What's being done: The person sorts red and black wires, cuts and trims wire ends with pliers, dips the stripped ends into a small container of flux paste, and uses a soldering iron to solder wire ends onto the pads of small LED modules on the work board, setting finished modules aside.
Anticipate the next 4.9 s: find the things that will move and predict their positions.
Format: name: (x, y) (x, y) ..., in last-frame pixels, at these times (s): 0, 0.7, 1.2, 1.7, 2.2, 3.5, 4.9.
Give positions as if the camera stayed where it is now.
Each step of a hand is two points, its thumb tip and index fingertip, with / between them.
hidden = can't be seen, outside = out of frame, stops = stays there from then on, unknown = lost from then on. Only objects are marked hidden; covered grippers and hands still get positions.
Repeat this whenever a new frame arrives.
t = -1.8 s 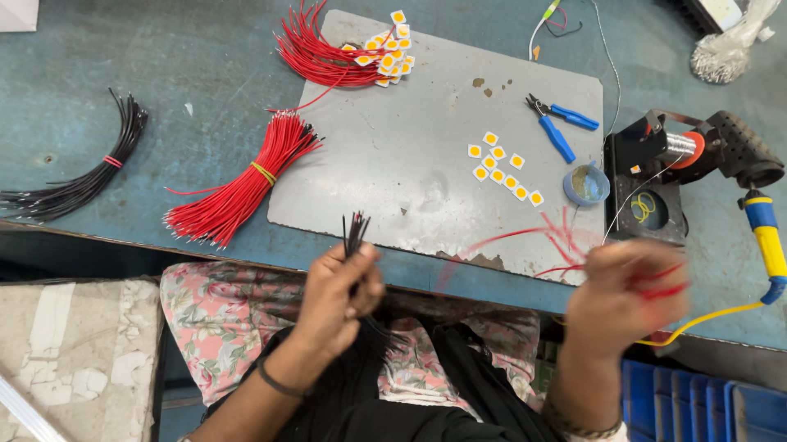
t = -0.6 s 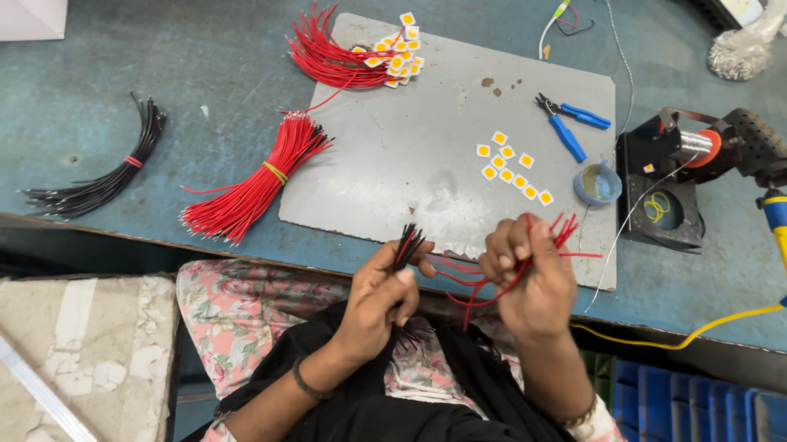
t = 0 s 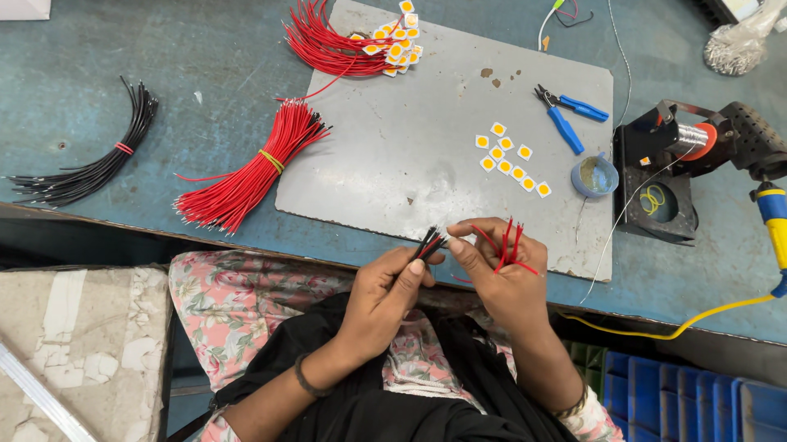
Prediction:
short bundle of black wires with red band: (422, 250) (421, 256) (306, 185) (180, 162) stops
small bunch of loose red wires: (505, 258) (490, 271) (639, 253) (527, 248) (512, 249) (469, 254) (450, 241)
left hand: (418, 265)/(439, 257) (426, 266)/(430, 241) (311, 205)/(305, 207) (422, 223)/(415, 221) (484, 243)/(489, 257) (467, 262)/(466, 268) (447, 248)/(434, 260)
right hand: (452, 246)/(457, 233) (438, 269)/(449, 260) (678, 236)/(670, 245) (543, 211)/(541, 208) (543, 189)/(531, 197) (487, 204)/(461, 235) (458, 236)/(453, 224)

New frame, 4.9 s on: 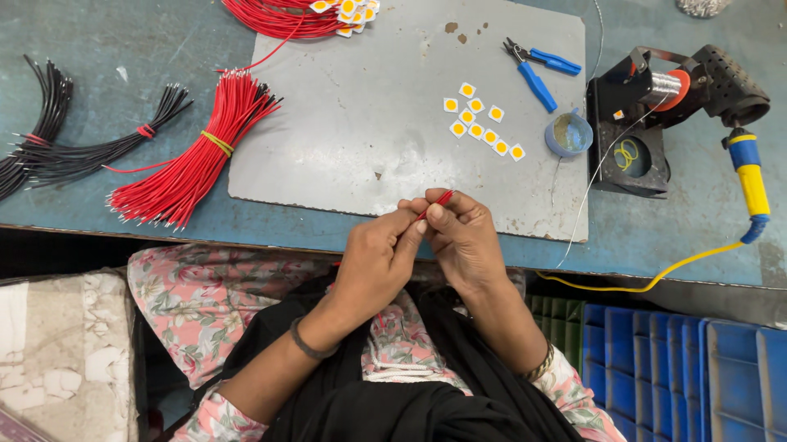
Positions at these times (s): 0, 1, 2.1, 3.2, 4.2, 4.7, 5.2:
small bunch of loose red wires: (424, 215) (408, 271) (448, 216) (422, 239) (411, 232) (415, 232) (420, 236)
left hand: (421, 223)/(409, 237) (434, 196)/(453, 229) (446, 232)/(453, 212) (421, 249)/(433, 252) (410, 242)/(414, 243) (415, 243)/(420, 245) (415, 251)/(417, 237)
right hand: (432, 209)/(427, 196) (490, 181)/(462, 175) (468, 194)/(463, 159) (424, 241)/(410, 232) (424, 229)/(416, 209) (421, 229)/(413, 204) (422, 234)/(421, 207)

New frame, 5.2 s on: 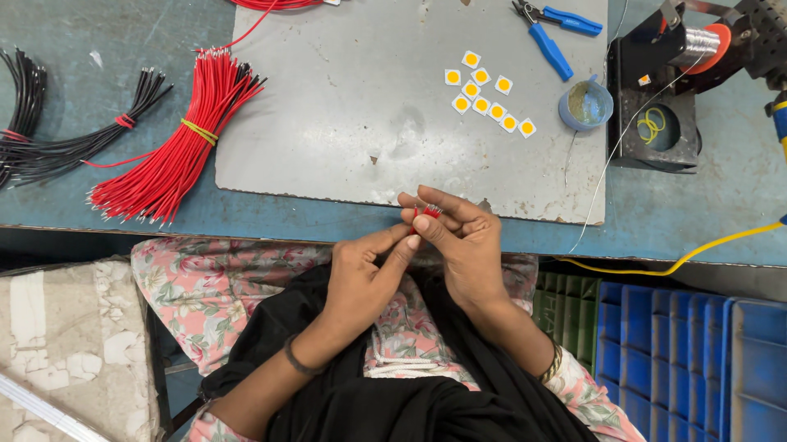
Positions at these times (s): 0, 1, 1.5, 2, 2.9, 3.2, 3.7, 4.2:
small bunch of loose red wires: (418, 223) (422, 221) (391, 231) (371, 241) (383, 248) (382, 247) (377, 245) (382, 252)
blue-handled cutting pliers: (550, 29) (550, 29) (550, 29) (554, 11) (454, 272) (448, 269) stops
left hand: (413, 240)/(416, 225) (414, 236)/(426, 245) (387, 236)/(401, 238) (388, 234)/(394, 244) (409, 238)/(411, 234) (408, 239)/(413, 235) (403, 239)/(409, 235) (412, 249)/(417, 239)
right hand: (420, 222)/(420, 192) (415, 219)/(420, 184) (535, 50)/outside (539, 28)/outside (455, 288)/(431, 268) (443, 285)/(420, 266) stops

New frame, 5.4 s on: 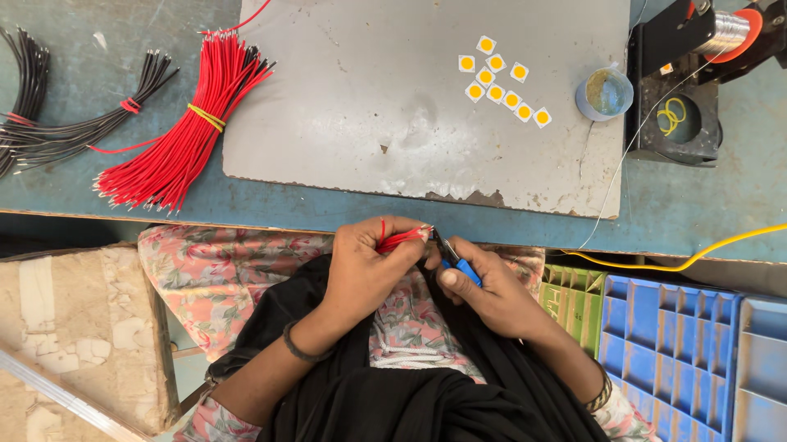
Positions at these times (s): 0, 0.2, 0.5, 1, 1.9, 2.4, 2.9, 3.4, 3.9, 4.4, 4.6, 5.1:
small bunch of loose red wires: (392, 242) (390, 235) (391, 236) (394, 236) (394, 238) (393, 240) (392, 241) (385, 252) (375, 260) stops
blue-handled cutting pliers: (456, 262) (461, 257) (459, 260) (451, 258) (454, 254) (453, 255) (453, 255) (445, 269) (445, 269) (441, 271) stops
left hand: (418, 237)/(426, 231) (416, 232)/(420, 217) (413, 229)/(417, 229) (417, 228)/(420, 229) (419, 232)/(423, 221) (420, 232)/(424, 224) (420, 234)/(426, 224) (408, 246)/(415, 242) (398, 250)/(403, 236) (394, 251)/(404, 247) (395, 251)/(407, 255) (402, 258)/(407, 254)
right hand: (442, 273)/(431, 267) (453, 268)/(437, 264) (453, 275)/(435, 267) (445, 274)/(420, 258) (445, 264)/(425, 250) (445, 267)/(427, 253) (442, 267)/(432, 259) (428, 279)/(423, 275) (436, 283)/(418, 268) (434, 286)/(416, 267) (433, 288)/(417, 271) (431, 294)/(415, 270)

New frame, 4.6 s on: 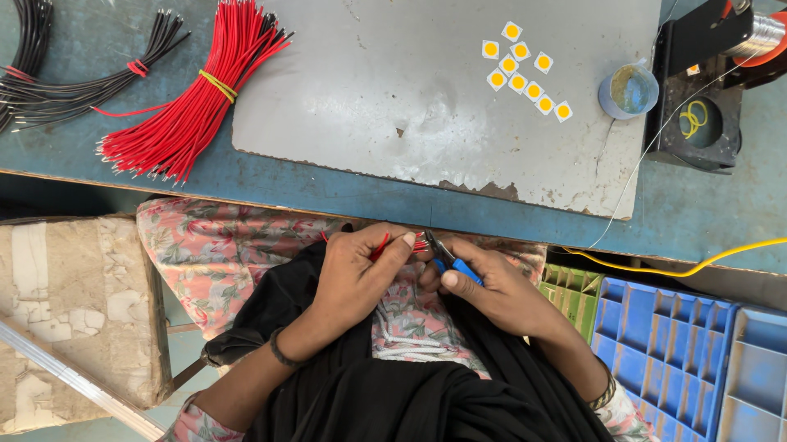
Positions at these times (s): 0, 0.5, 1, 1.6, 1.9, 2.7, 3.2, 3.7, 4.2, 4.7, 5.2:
small bunch of loose red wires: (382, 248) (383, 252) (383, 253) (382, 252) (382, 254) (376, 261) (355, 270) (364, 253) (365, 251) (376, 253) (408, 243)
blue-handled cutting pliers: (450, 263) (450, 267) (450, 268) (455, 268) (448, 267) (442, 275) (420, 278) (449, 262) (558, 186) (571, 102) (588, 2)
left hand: (406, 239)/(417, 243) (411, 247)/(416, 242) (412, 248)/(415, 243) (410, 248)/(415, 235) (410, 250)/(415, 235) (401, 260)/(406, 248) (380, 267)/(386, 263) (385, 250)/(391, 251) (381, 245)/(382, 242) (364, 251)/(377, 256) (397, 249)/(413, 243)
right hand: (442, 279)/(425, 260) (440, 285)/(423, 260) (440, 288)/(424, 265) (442, 288)/(428, 265) (436, 287)/(421, 260) (426, 291)/(418, 275) (403, 294)/(401, 281) (437, 276)/(423, 266) (538, 211)/(525, 176) unknown

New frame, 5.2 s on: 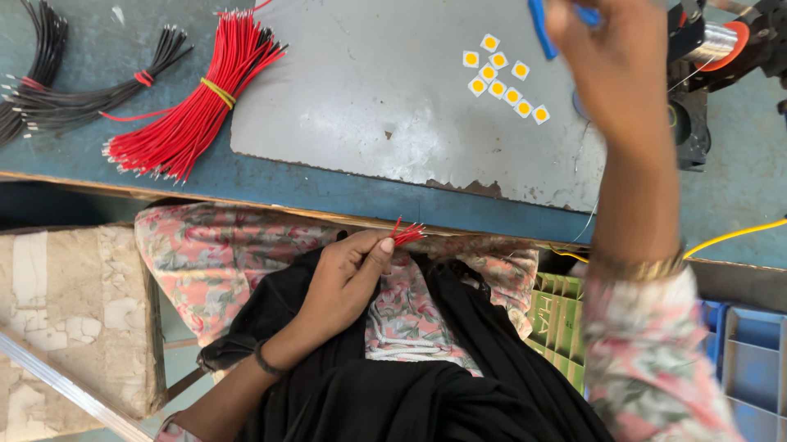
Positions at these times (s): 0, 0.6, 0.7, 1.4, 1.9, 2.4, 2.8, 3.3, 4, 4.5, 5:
small bunch of loose red wires: (397, 238) (425, 204) (430, 202) (459, 187) (462, 180) (450, 201) (452, 211) (453, 210) (442, 214) stops
left hand: (386, 243)/(402, 239) (413, 206)/(424, 226) (422, 206)/(433, 212) (460, 196)/(464, 183) (462, 188)/(472, 174) (447, 212)/(460, 215) (442, 226)/(460, 226) (441, 228)/(451, 232) (445, 221)/(453, 219) (440, 217)/(453, 211) (438, 220)/(451, 215)
right hand: (557, 19)/outside (449, 225)/(439, 201) (445, 218)/(429, 195) (479, 191)/(453, 173) (480, 183)/(456, 159) (462, 206)/(437, 196) (458, 222)/(448, 210) (454, 217)/(457, 183) (452, 209)/(451, 190) (452, 212)/(450, 180) (456, 212)/(443, 207)

